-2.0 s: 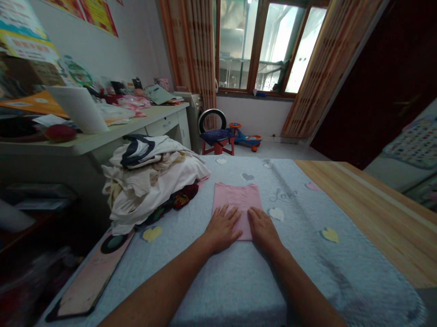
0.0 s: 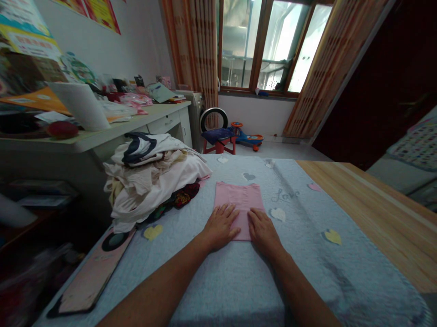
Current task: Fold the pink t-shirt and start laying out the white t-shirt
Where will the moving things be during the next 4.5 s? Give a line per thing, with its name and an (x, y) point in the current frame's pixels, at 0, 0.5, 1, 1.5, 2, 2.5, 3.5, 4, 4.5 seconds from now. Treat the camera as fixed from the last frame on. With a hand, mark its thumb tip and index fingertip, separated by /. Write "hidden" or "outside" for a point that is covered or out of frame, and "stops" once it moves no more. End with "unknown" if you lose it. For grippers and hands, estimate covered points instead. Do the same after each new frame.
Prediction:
left hand: (240, 231)/(239, 212) (236, 224)/(237, 209) (235, 221)/(240, 217) (237, 228)/(240, 218) (238, 238)/(238, 217) (228, 231)/(235, 223) (226, 236)/(232, 223) (231, 241)/(234, 237) (230, 239)/(234, 236)
right hand: (252, 222)/(247, 213) (249, 222)/(243, 217) (250, 225)/(245, 214) (251, 221)/(245, 216) (249, 230)/(246, 216) (248, 227)/(243, 219) (241, 234)/(241, 214) (241, 235)/(241, 213) (250, 233)/(248, 213)

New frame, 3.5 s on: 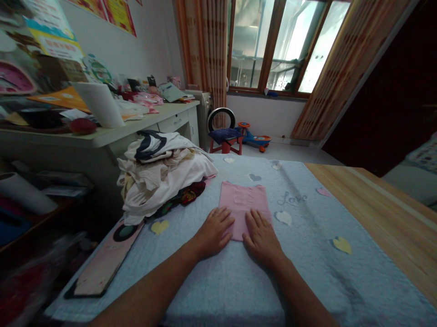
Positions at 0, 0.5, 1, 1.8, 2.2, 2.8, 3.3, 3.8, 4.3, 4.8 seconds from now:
left hand: (230, 236)/(236, 223) (235, 242)/(238, 237) (233, 239)/(238, 237) (232, 234)/(232, 235) (229, 232)/(236, 226) (230, 234)/(233, 217) (236, 241)/(236, 221) (238, 231)/(239, 218) (240, 237)/(240, 215) (238, 233)/(236, 214)
right hand: (245, 235)/(246, 215) (245, 236)/(246, 214) (255, 235)/(253, 214) (266, 241)/(259, 216) (263, 225)/(259, 213) (254, 229)/(258, 213) (256, 225)/(252, 218) (256, 228)/(250, 216) (252, 225)/(245, 217) (248, 230)/(241, 217)

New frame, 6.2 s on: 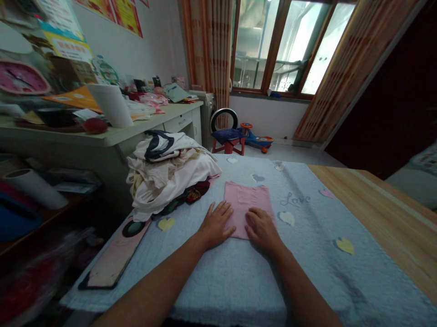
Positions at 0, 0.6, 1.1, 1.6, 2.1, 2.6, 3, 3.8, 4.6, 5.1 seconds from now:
left hand: (234, 228)/(235, 212) (234, 230)/(236, 212) (239, 237)/(243, 220) (234, 237)/(246, 227) (238, 237)/(243, 237) (238, 235)/(240, 236) (238, 235)/(239, 236) (237, 226)/(241, 226) (225, 226)/(233, 224) (224, 227)/(232, 227)
right hand: (248, 226)/(245, 215) (245, 228)/(248, 208) (254, 221)/(251, 212) (250, 222)/(252, 205) (254, 220)/(253, 212) (255, 221)/(254, 217) (255, 238)/(255, 233) (262, 234)/(256, 230) (275, 232)/(264, 225) (282, 235)/(269, 229)

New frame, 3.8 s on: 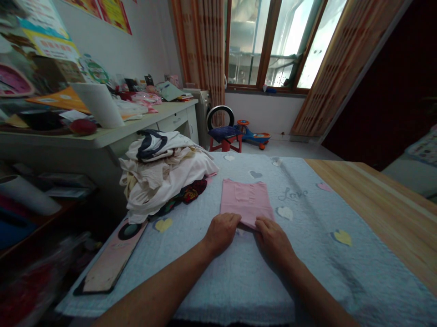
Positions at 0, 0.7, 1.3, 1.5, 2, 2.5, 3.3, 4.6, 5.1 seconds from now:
pink t-shirt: (246, 205) (246, 205) (248, 208) (250, 216) (252, 209) stops
left hand: (235, 224)/(239, 223) (223, 223)/(231, 222) (222, 225)/(230, 224) (221, 237)/(229, 237) (235, 198)/(237, 198) (231, 204)/(234, 191) (229, 206)/(232, 197) (232, 195)/(232, 194) (232, 194)/(230, 193)
right hand: (261, 230)/(254, 226) (274, 228)/(263, 221) (280, 230)/(267, 225) (285, 242)/(273, 243) (273, 205)/(267, 204) (269, 205)/(268, 196) (270, 206)/(273, 194) (270, 198)/(269, 195) (270, 197)/(268, 197)

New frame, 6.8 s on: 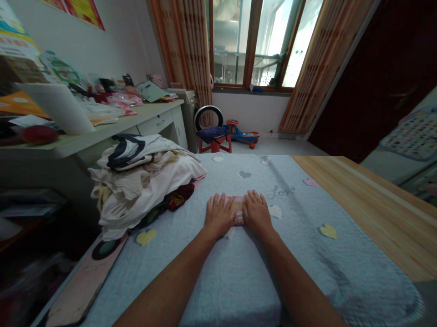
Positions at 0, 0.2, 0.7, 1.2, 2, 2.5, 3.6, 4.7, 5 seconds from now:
right hand: (244, 205)/(243, 196) (237, 210)/(235, 200) (239, 210)/(241, 198) (240, 210)/(241, 199) (242, 208)/(241, 198) (237, 210)/(236, 199) (244, 206)/(242, 199) (239, 208)/(239, 200) (239, 208)/(239, 199)

